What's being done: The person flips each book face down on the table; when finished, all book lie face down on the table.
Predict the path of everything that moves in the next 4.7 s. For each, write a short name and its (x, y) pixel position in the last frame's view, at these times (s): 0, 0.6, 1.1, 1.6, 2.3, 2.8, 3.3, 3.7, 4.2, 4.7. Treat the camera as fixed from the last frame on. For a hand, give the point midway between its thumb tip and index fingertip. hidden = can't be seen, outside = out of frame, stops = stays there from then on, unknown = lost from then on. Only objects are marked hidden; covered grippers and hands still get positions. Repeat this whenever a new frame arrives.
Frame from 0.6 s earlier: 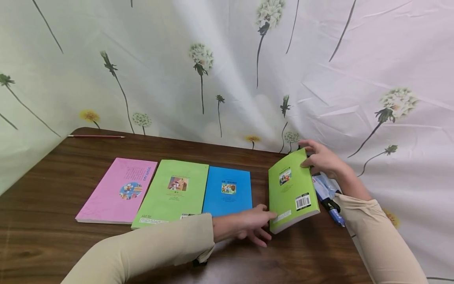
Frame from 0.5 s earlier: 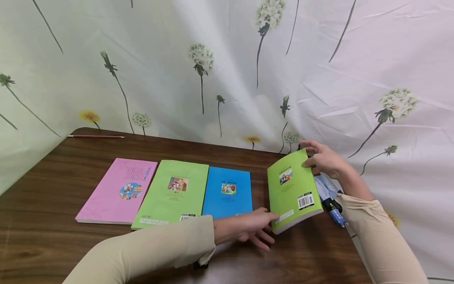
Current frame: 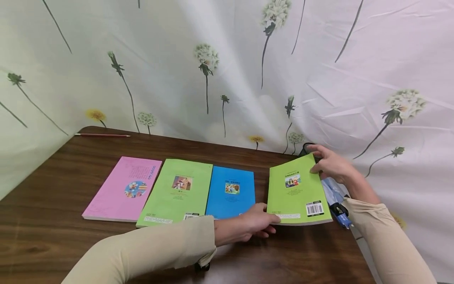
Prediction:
small lime green book: (298, 192) (290, 198) (285, 202) (283, 203) stops
left hand: (268, 215) (263, 217) (261, 220) (261, 217) (258, 213) (262, 218) stops
right hand: (299, 158) (290, 162) (285, 168) (283, 171) (282, 174) stops

